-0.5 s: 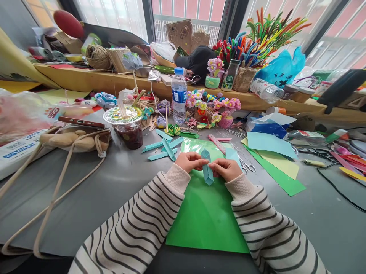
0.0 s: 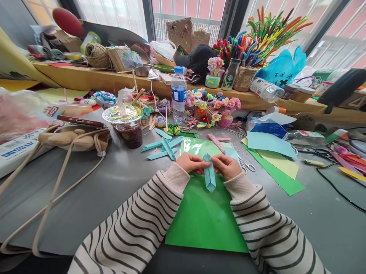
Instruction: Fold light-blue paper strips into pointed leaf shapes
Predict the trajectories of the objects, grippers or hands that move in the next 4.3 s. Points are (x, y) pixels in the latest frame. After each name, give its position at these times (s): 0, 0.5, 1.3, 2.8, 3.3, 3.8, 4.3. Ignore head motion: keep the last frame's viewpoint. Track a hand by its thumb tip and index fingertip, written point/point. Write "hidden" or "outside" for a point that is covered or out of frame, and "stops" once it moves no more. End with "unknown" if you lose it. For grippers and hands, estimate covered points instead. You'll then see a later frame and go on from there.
folded light-blue paper strip: (209, 173) (210, 173) (206, 166) (208, 163) (208, 164) (207, 163) (204, 158)
left hand: (212, 165)/(208, 169) (212, 163)/(208, 168) (208, 159)/(203, 164) (213, 164)/(207, 164) (212, 163)/(205, 165) (212, 162)/(203, 166) (208, 157)/(201, 162)
right hand: (212, 158)/(211, 162) (210, 158)/(211, 162) (207, 165)/(208, 169) (212, 157)/(212, 161) (211, 157)/(211, 161) (209, 158)/(213, 162) (210, 160)/(209, 167)

